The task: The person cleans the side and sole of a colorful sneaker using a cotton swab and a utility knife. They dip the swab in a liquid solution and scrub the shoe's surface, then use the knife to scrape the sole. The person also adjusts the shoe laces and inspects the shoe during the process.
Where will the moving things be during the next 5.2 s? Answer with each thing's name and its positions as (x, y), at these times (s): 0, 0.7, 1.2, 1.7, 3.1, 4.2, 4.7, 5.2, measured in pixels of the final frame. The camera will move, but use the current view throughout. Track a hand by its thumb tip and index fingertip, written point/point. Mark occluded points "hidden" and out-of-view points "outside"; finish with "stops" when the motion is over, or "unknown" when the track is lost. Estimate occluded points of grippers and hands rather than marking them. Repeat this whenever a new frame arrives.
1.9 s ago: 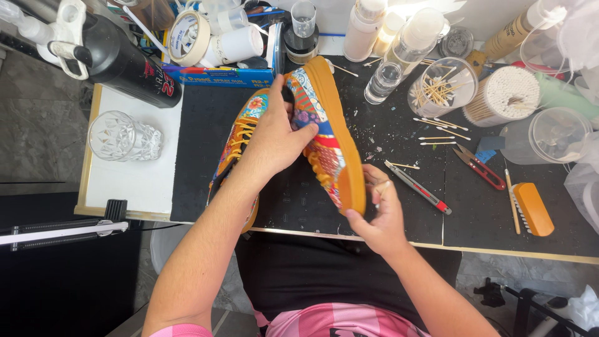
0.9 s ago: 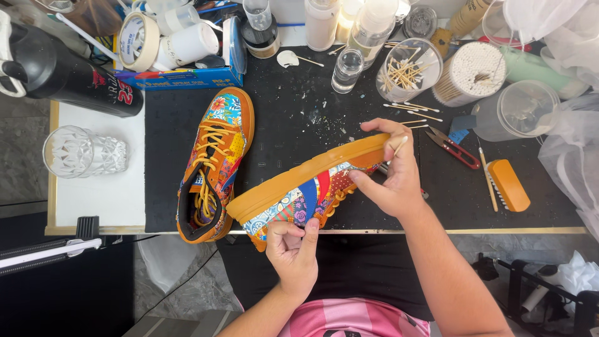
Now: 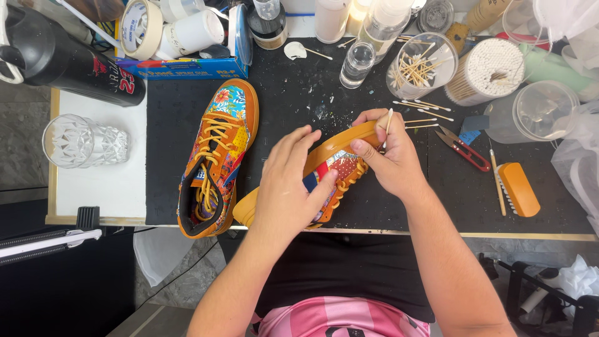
colorful orange sneaker: (328, 173) (330, 169) (330, 169) (329, 170) (321, 173) (313, 176) (312, 175) (317, 170)
wooden cotton swab: (387, 127) (388, 129) (388, 129) (390, 127) (386, 123) (393, 128) (393, 125) (404, 134)
left hand: (334, 174)/(317, 135) (349, 183)/(324, 131) (341, 172)/(328, 133) (336, 170)/(331, 136) (312, 177)/(317, 134) (294, 201)/(292, 181) (299, 213)/(295, 172) (303, 221)/(298, 165)
right hand: (352, 142)/(380, 136) (348, 150)/(382, 143) (349, 150)/(382, 142) (349, 150)/(384, 142) (348, 142)/(377, 137) (353, 145)/(385, 141) (355, 140)/(385, 136) (356, 152)/(392, 144)

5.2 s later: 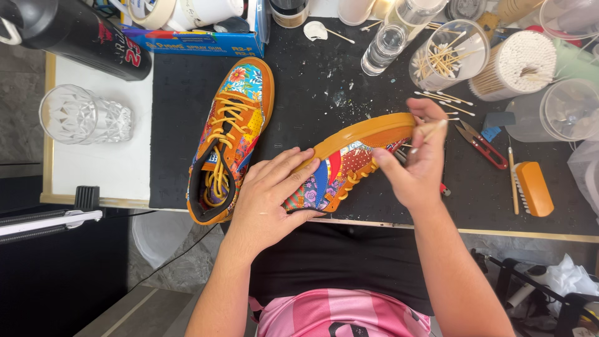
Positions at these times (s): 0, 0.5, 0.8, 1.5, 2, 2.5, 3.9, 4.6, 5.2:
colorful orange sneaker: (335, 167) (341, 143) (344, 149) (352, 144) (349, 145) (349, 150) (347, 167) (354, 178) (355, 175)
red and grey utility knife: (442, 188) (400, 154) (415, 160) (456, 171) stops
wooden cotton swab: (431, 134) (418, 167) (441, 169) (422, 176) (410, 166) (413, 160) (436, 155) stops
left hand: (318, 219)/(317, 160) (314, 179)/(306, 142) (318, 169)/(314, 139) (321, 170)/(314, 154) (315, 173)/(317, 154) (312, 153)/(308, 148) (324, 184)/(329, 165) (332, 178)/(351, 166) (347, 188)/(359, 166)
right hand: (377, 149)/(415, 143) (397, 170)/(417, 172) (418, 169)/(436, 177) (402, 177)/(413, 179) (403, 163)/(409, 159) (411, 165)/(409, 161) (389, 194)/(425, 155) (360, 214)/(384, 159) (359, 202)/(381, 162)

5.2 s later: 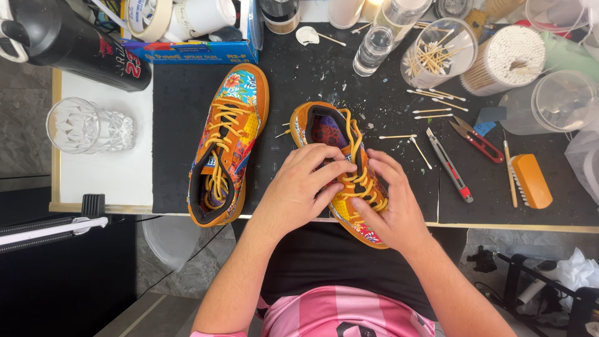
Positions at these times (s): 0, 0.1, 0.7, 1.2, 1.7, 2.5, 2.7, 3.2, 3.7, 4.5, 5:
left hand: (338, 190)/(349, 168) (340, 189)/(345, 168) (338, 161)/(337, 155) (353, 147)/(333, 140) (309, 153)/(298, 151) (288, 177)/(291, 164) (318, 193)/(320, 188) (325, 183)/(318, 183) (324, 177)/(314, 174) (324, 206)/(311, 204) (318, 99)/(315, 94)
right hand: (353, 203)/(372, 162) (350, 197)/(370, 158) (342, 188)/(349, 176) (349, 183)/(353, 174) (347, 183)/(352, 175) (346, 182)/(347, 168) (345, 182)/(347, 170) (362, 177)/(366, 153) (362, 175)/(361, 156) (356, 180)/(348, 174) (352, 162)/(343, 137)

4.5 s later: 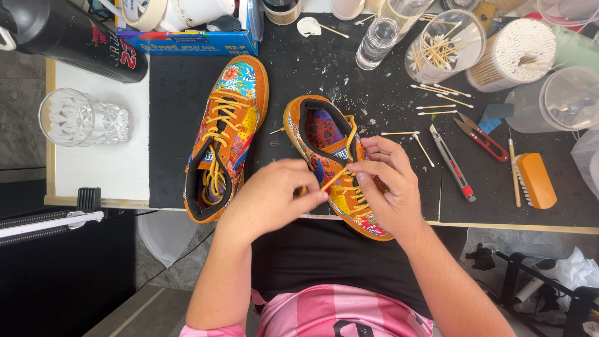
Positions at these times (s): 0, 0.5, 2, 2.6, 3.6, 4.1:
colorful orange sneaker: (339, 168) (342, 173) (344, 169) (340, 169) (321, 168) (336, 167)
left hand: (325, 200)/(312, 198) (322, 88)/(318, 83) (335, 138)/(330, 133) (313, 122)/(313, 119) (267, 71)/(246, 82) (301, 113)/(300, 106)
right hand: (359, 174)/(351, 167) (355, 155)/(346, 129) (344, 143)/(343, 127) (337, 146)/(338, 124) (313, 149)/(305, 112) (354, 133)/(352, 108)

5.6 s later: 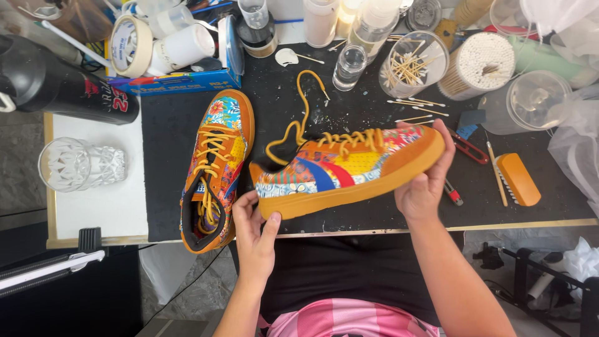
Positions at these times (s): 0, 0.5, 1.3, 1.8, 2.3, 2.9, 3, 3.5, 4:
colorful orange sneaker: (346, 172) (333, 177) (301, 179) (301, 169) (305, 168) (304, 157) (301, 157) (298, 157) (294, 153)
wooden cotton swab: (381, 142) (381, 142) (381, 142) (381, 142) (381, 142) (374, 147) (373, 148) (397, 124) (390, 129)
left hand: (276, 214)/(257, 193) (313, 238)/(290, 197) (330, 190)/(299, 121) (327, 182)/(299, 114) (331, 175)/(303, 108) (326, 174)/(305, 104) (323, 174)/(304, 106) (318, 169)/(299, 102) (315, 162)/(295, 97)
right hand: (421, 177)/(437, 124) (388, 154)/(389, 103) (426, 67)/(413, 63) (435, 55)/(425, 53) (414, 48)/(413, 39) (380, 149)/(380, 146) (384, 149)/(380, 144) (398, 132)/(404, 112) (400, 128)/(403, 121)

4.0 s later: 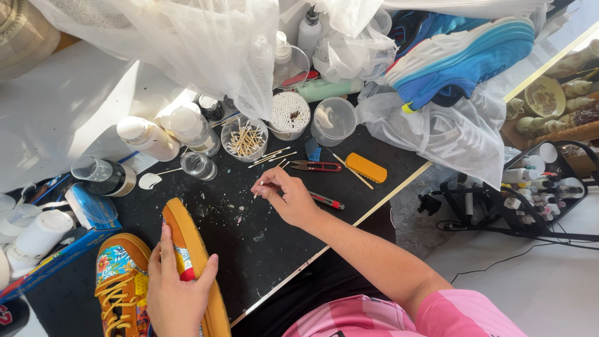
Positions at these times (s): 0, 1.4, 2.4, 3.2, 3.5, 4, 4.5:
wooden cotton swab: (257, 192) hidden (223, 240) (225, 239) (223, 248) (219, 239) (217, 229)
left hand: (215, 258)/(162, 224) (214, 263)/(155, 231) (220, 270)/(160, 231) stops
right hand: (261, 189)/(261, 183) (183, 166)/(184, 161) (224, 241)/(213, 239) (227, 242)/(225, 241) (224, 250)/(224, 249) (221, 242)/(223, 242) (219, 233)/(223, 234)

